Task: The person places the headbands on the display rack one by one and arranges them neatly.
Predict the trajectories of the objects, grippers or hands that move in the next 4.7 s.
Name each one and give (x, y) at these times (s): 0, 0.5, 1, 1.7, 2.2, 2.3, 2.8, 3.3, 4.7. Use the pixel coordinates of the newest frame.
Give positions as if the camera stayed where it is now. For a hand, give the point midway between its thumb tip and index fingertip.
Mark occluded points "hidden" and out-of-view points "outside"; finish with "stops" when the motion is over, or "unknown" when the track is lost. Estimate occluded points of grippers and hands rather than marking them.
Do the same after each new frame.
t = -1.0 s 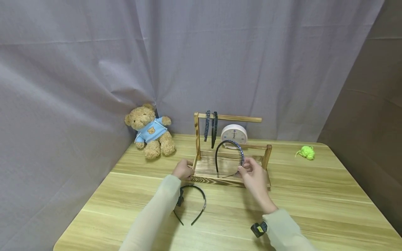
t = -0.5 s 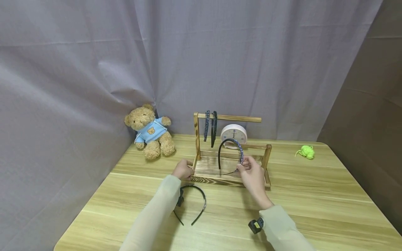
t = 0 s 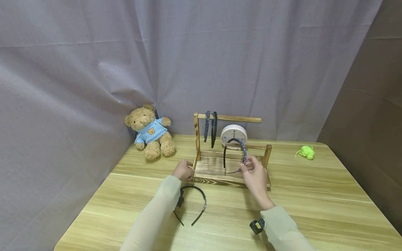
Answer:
black headband with blue beads: (239, 142) (245, 142) (252, 143) (262, 144) stops
right hand: (247, 161) (252, 161) (258, 162) (265, 162) (267, 162) (267, 162) (270, 165) (263, 176) (211, 203)

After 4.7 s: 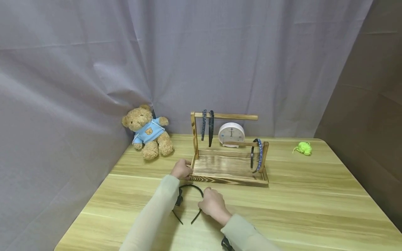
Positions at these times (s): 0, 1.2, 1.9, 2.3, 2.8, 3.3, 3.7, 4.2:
black headband with silver beads: (192, 185) (197, 183) (209, 166) (213, 156) (217, 150) (222, 145) (225, 140) (230, 139)
right hand: (210, 201) (212, 194) (225, 181) (228, 174) (232, 169) (235, 164) (236, 159) (239, 157)

